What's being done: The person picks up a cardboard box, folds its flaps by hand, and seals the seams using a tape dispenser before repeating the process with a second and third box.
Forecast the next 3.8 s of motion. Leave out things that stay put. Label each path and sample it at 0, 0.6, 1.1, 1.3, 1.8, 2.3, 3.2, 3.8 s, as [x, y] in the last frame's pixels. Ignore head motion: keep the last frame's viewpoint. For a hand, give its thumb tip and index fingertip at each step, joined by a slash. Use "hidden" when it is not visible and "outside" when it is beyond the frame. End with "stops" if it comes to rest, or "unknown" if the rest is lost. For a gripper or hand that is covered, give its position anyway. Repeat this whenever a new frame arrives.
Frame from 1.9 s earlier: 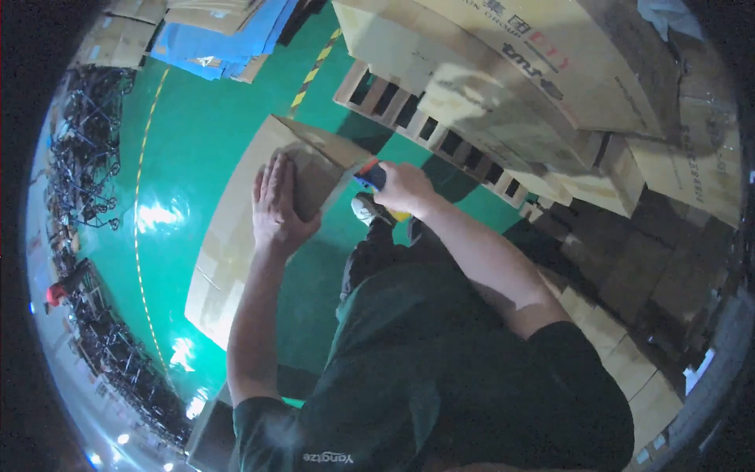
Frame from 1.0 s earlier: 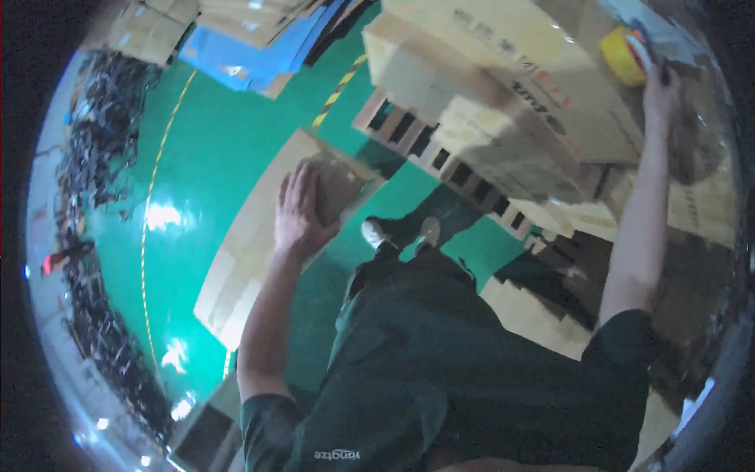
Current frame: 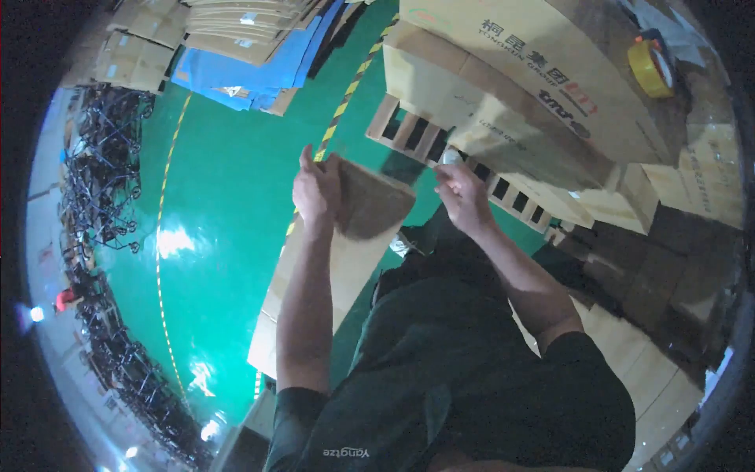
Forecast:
long plain cardboard box: [336, 260] [359, 219] [353, 232] [361, 226] [371, 222] [368, 238] [349, 255] [278, 267]
left hand: [338, 158]/[310, 151] [429, 208]/[408, 196] [332, 165]/[307, 153] [335, 161]/[336, 166] [338, 164]/[327, 145] [349, 168]/[334, 162] [336, 181]/[335, 192] [259, 358]/[266, 362]
right hand: [442, 183]/[436, 169] [484, 145]/[479, 138] [491, 147]/[482, 141] [487, 148]/[479, 141] [438, 226]/[440, 198] [400, 212]/[401, 199] [362, 168]/[364, 173] [294, 193]/[303, 167]

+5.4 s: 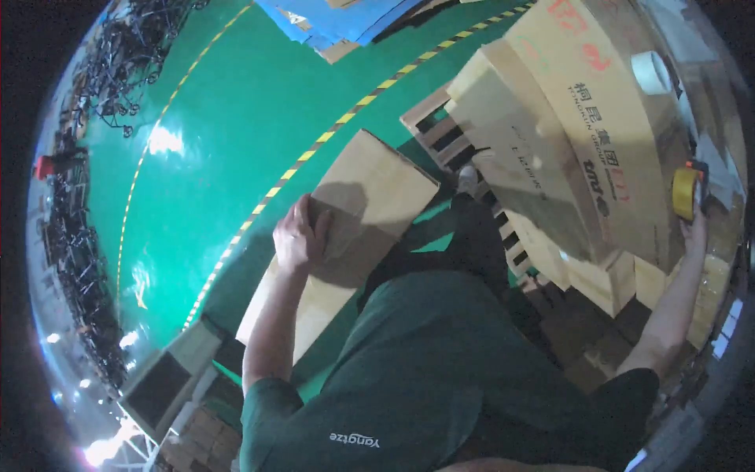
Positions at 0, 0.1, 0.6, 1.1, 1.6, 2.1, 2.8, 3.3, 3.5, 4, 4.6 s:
long plain cardboard box: [336, 242] [338, 242] [359, 238] [362, 253] [370, 248] [370, 248] [370, 248] [370, 241] [368, 241] [346, 248] [347, 248]
blue and orange tape dispenser with yellow tape roll: [689, 190] [690, 191] [658, 206] [465, 173] [431, 144] [450, 173] [444, 170] [444, 176] [445, 176] [449, 180] [469, 215]
left hand: [329, 215]/[310, 195] [332, 202]/[317, 187] [393, 155]/[360, 153] [382, 135]/[381, 156] [396, 129]/[409, 134] [378, 123]/[375, 133] [399, 144]/[394, 155] [401, 159]/[405, 140] [386, 166]/[381, 138] [441, 256]/[430, 201] [438, 251]/[440, 206]
right hand: [695, 199]/[692, 198] [693, 199]/[691, 198] [668, 222]/[665, 204] [484, 183]/[479, 136] [458, 175]/[445, 128] [472, 220]/[463, 159] [464, 215]/[453, 155] [466, 219]/[455, 161] [462, 220]/[456, 167] [459, 222]/[465, 172] [481, 257]/[491, 211]

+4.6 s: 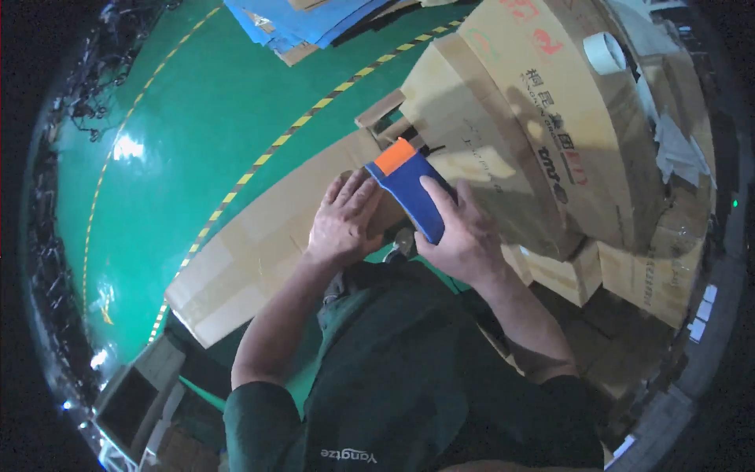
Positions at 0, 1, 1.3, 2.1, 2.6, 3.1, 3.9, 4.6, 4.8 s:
long plain cardboard box: [289, 236] [304, 215] [299, 218] [309, 232] [324, 220] [305, 221] [333, 202] [337, 199] [328, 201]
blue and orange tape dispenser with yellow tape roll: [409, 189] [417, 205] [410, 214] [648, 178] stops
left hand: [382, 234]/[381, 185] [367, 215]/[370, 170] [366, 212]/[374, 169] [393, 187]/[378, 145] [389, 202]/[394, 173] [393, 200]/[397, 186] [343, 125]/[338, 138] [355, 122]/[345, 132] [359, 131]/[358, 136]
right hand: [425, 232]/[431, 181] [419, 237]/[431, 206] [412, 216]/[414, 210] [659, 191]/[661, 184] [550, 224]/[545, 207] [531, 223]/[527, 214] [370, 205]/[397, 142] [374, 138]/[362, 133] [424, 136]/[412, 137]

